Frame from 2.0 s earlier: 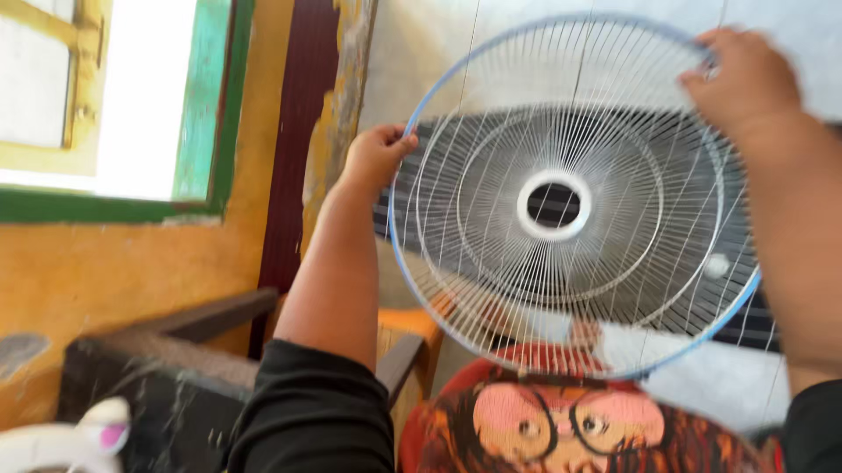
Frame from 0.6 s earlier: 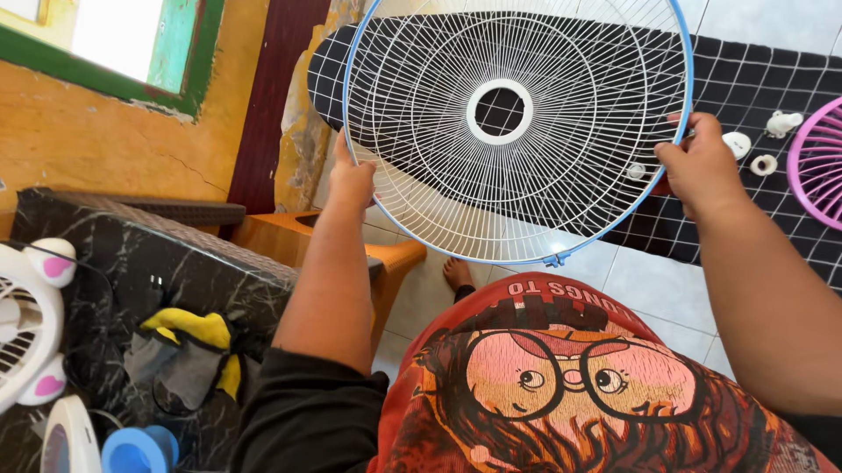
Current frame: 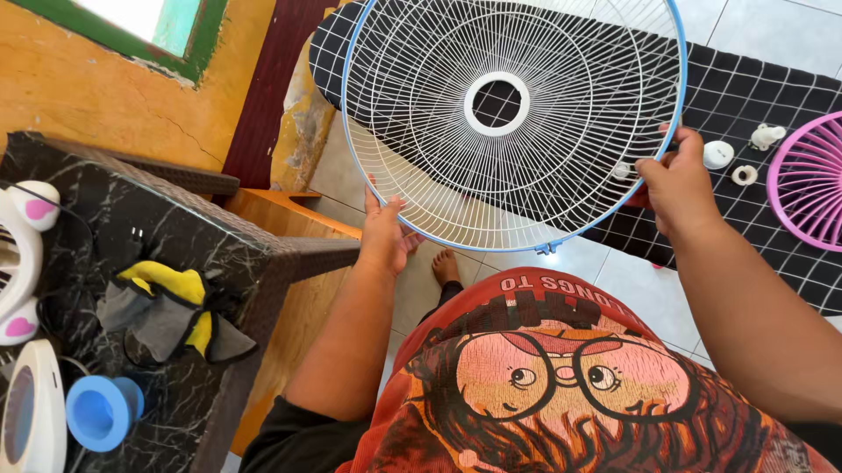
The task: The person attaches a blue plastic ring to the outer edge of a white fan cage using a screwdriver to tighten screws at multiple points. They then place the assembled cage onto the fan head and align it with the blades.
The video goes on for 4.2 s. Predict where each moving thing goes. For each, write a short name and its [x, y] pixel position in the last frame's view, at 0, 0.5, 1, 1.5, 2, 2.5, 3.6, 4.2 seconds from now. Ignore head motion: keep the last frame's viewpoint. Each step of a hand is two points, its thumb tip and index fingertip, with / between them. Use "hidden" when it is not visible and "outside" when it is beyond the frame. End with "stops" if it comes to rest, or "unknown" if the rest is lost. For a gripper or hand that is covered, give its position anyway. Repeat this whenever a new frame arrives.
black and yellow screwdriver: [680, 168] [680, 168] [680, 168] [680, 168] [680, 162] [764, 190] [642, 234] [638, 233]
left hand: [395, 197]/[371, 178] [400, 215]/[391, 212] [430, 226]/[433, 229] [477, 230]/[436, 195] [532, 246]/[565, 237] [537, 252]/[537, 242] [535, 251]/[538, 245] [542, 249]/[545, 244]
right hand: [640, 162]/[664, 130] [592, 213]/[596, 217] [581, 217]/[577, 227] [593, 215]/[577, 233] [661, 203]/[698, 164] [815, 219]/[818, 205] [692, 229]/[676, 214] [687, 227]/[670, 216]

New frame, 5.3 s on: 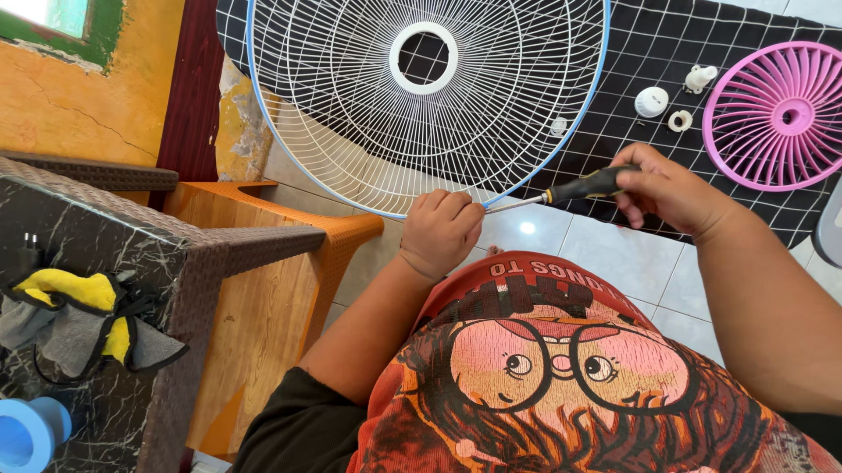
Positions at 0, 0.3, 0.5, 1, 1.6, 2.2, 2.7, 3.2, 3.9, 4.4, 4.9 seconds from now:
white wire fan cage with blue rim: [425, 58] [426, 58] [425, 59] [427, 57] [426, 58] [426, 58] [423, 61] [423, 62] [433, 57] [324, 39] [52, 389]
black and yellow screwdriver: [568, 192] [562, 190] [566, 188] [561, 187] [556, 191] [555, 191] [663, 123] [626, 106] [614, 102] [578, 55] [276, 231]
left hand: [477, 215]/[478, 212] [479, 216]/[480, 212] [477, 216]/[478, 213] [477, 218]/[476, 215] [475, 219]/[474, 217] [472, 220]/[472, 217] [462, 221]/[471, 206] [459, 238]/[451, 206] [365, 196]/[357, 163] [323, 284]/[267, 236] outside
right hand: [620, 173]/[614, 172] [621, 149]/[597, 147] [618, 183]/[621, 151] [615, 172]/[603, 128] [610, 147]/[597, 176] [603, 158]/[595, 180] [729, 117]/[700, 141] [644, 133]/[634, 145] [610, 124]/[602, 120] [592, 56]/[560, 60] [299, 226]/[293, 223]

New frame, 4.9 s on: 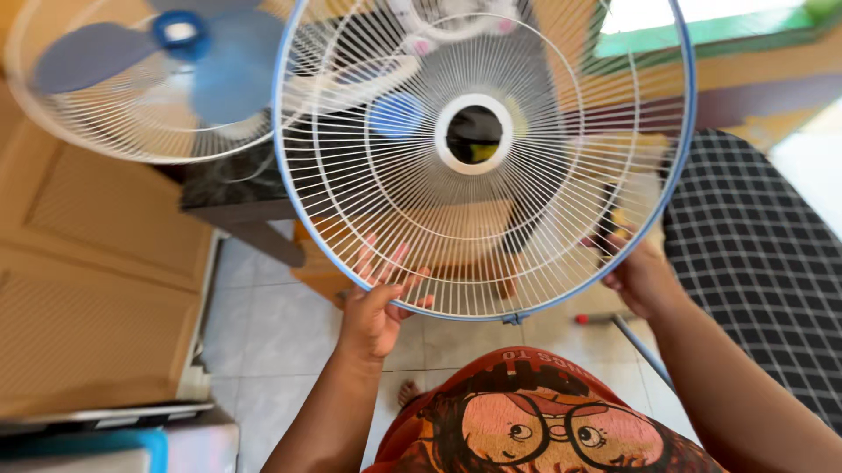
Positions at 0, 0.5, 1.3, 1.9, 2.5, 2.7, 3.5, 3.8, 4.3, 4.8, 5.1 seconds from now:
white wire fan cage with blue rim: [479, 129] [347, 93] [435, 78] [602, 238] [592, 306] [586, 260] [321, 179] [233, 122] [204, 42] [193, 34] [193, 31]
black and yellow screwdriver: [609, 221] [459, 175] [419, 153] [419, 153] [419, 153] [419, 153] hidden hidden hidden hidden hidden
left hand: [395, 290]/[370, 237] [279, 274]/[252, 222] [300, 228]/[305, 171] [453, 217]/[458, 175] [376, 200]/[420, 186] [372, 185]/[387, 164] [85, 269]/[109, 234] outside outside outside outside
right hand: [611, 235]/[605, 230] [453, 175]/[455, 174] [433, 219]/[398, 228] [525, 273]/[484, 277] [717, 274]/[688, 259] [778, 201]/[756, 187] [520, 91]/[510, 82] [431, 44]/[427, 32] [363, 0]/[353, 3] [339, 10]/[323, 9] [342, 21]/[335, 20]

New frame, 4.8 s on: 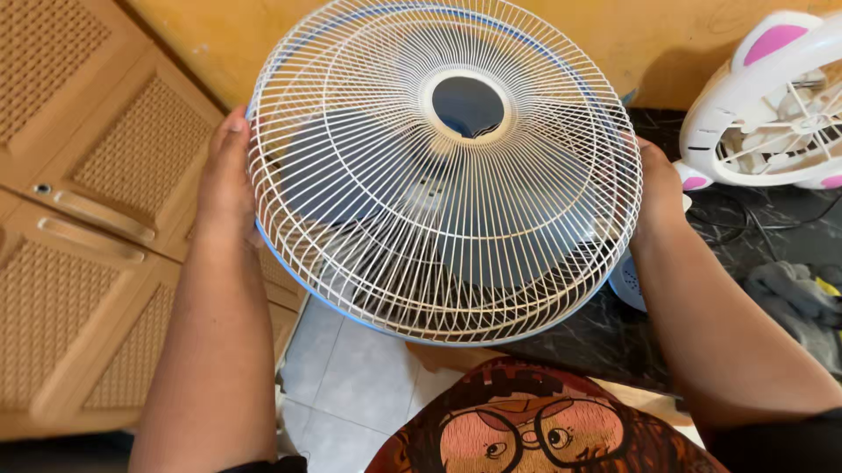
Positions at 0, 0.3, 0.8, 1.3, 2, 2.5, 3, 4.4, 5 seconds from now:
white wire fan cage with blue rim: [454, 147] [451, 141] [455, 186] [446, 207] [455, 184] [453, 168] [439, 136] [461, 144] [477, 191]
left hand: [238, 113]/[261, 96] [245, 89]/[262, 78] [256, 96]/[275, 88] [202, 98]/[241, 83] [213, 208]/[250, 183] [209, 178]/[242, 159] [231, 101]/[259, 91] [279, 87]/[294, 81] [258, 135]/[277, 142]
right hand: [627, 137]/[603, 129] [633, 154]/[615, 146] [667, 236]/[657, 225] [679, 181]/[650, 187] [692, 175]/[655, 167] [688, 167]/[650, 164] [640, 150]/[625, 147] [636, 177]/[627, 181] [645, 210]/[624, 208]

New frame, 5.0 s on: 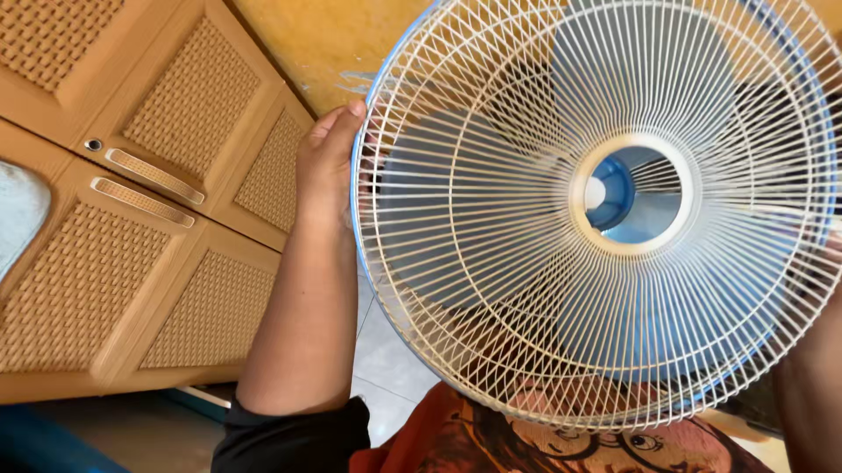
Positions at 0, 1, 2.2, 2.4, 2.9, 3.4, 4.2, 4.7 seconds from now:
white wire fan cage with blue rim: [616, 191] [595, 189] [594, 190] [591, 193] [584, 196] [586, 189] [588, 176] [579, 174]
left hand: [355, 105]/[373, 113] [357, 105]/[375, 97] [368, 81]/[388, 72] [375, 64]/[396, 44] [392, 49]/[414, 56] [402, 36]/[419, 52] outside/[437, 23] outside
right hand: [821, 228]/[787, 221] [812, 114]/[778, 125] [795, 7]/[748, 41] [786, 19]/[747, 54] [751, 52]/[728, 63] [741, 36]/[713, 59] outside/[688, 12] outside/[645, 1]

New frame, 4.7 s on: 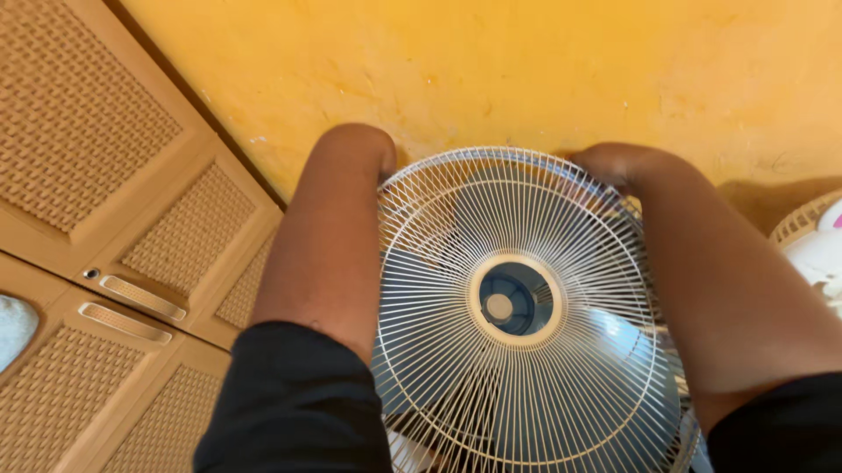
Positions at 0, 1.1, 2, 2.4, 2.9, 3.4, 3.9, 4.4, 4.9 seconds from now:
left hand: [393, 155]/[387, 168] [399, 175]/[392, 179] [453, 153]/[442, 159] [456, 154]/[449, 155] [462, 155]/[451, 156] [447, 156]/[444, 157] [368, 190]/[378, 195] [388, 170]/[382, 158] [530, 281]/[529, 213]
right hand: [568, 160]/[553, 172] [566, 177]/[556, 185] [567, 176]/[562, 183] [562, 164]/[536, 167] [561, 168]/[549, 175] [549, 159]/[541, 167] [578, 166]/[577, 174] [533, 210]/[539, 168] [520, 263]/[521, 207]

